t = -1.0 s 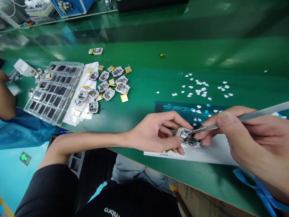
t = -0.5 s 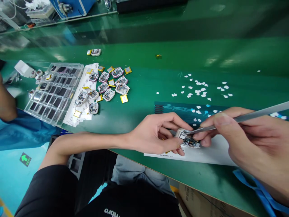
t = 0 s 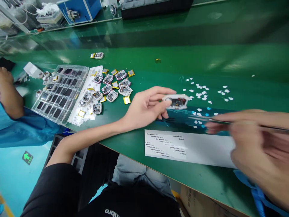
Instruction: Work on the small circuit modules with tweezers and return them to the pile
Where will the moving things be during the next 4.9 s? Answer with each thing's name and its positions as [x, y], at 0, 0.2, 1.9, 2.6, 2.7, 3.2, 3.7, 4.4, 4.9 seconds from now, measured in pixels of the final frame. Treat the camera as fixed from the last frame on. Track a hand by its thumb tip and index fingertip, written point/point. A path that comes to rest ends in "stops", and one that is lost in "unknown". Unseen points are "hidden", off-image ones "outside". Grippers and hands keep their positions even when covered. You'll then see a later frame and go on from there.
white circuit module with yellow-edged battery: [177, 102] [174, 98] [174, 103] [169, 107] [168, 108] [170, 109] [168, 96] [153, 79] [149, 68]
metal tweezers: [239, 124] [226, 121] [238, 142] [221, 156] [220, 155] [216, 159] [215, 155] [217, 155] [211, 151]
left hand: [172, 102]/[174, 97] [175, 98]/[171, 97] [178, 105]/[166, 104] [184, 111]/[158, 111] [185, 111]/[158, 112] [185, 115]/[161, 111] [177, 104]/[166, 93] [154, 92]/[154, 85] [140, 79]/[140, 80]
right hand: [232, 120]/[212, 122] [196, 117]/[190, 122] [216, 142]/[206, 120] [202, 148]/[182, 128] [200, 144]/[181, 126] [196, 149]/[181, 130] [197, 148]/[182, 128] [197, 152]/[184, 127] [189, 140]/[180, 130]

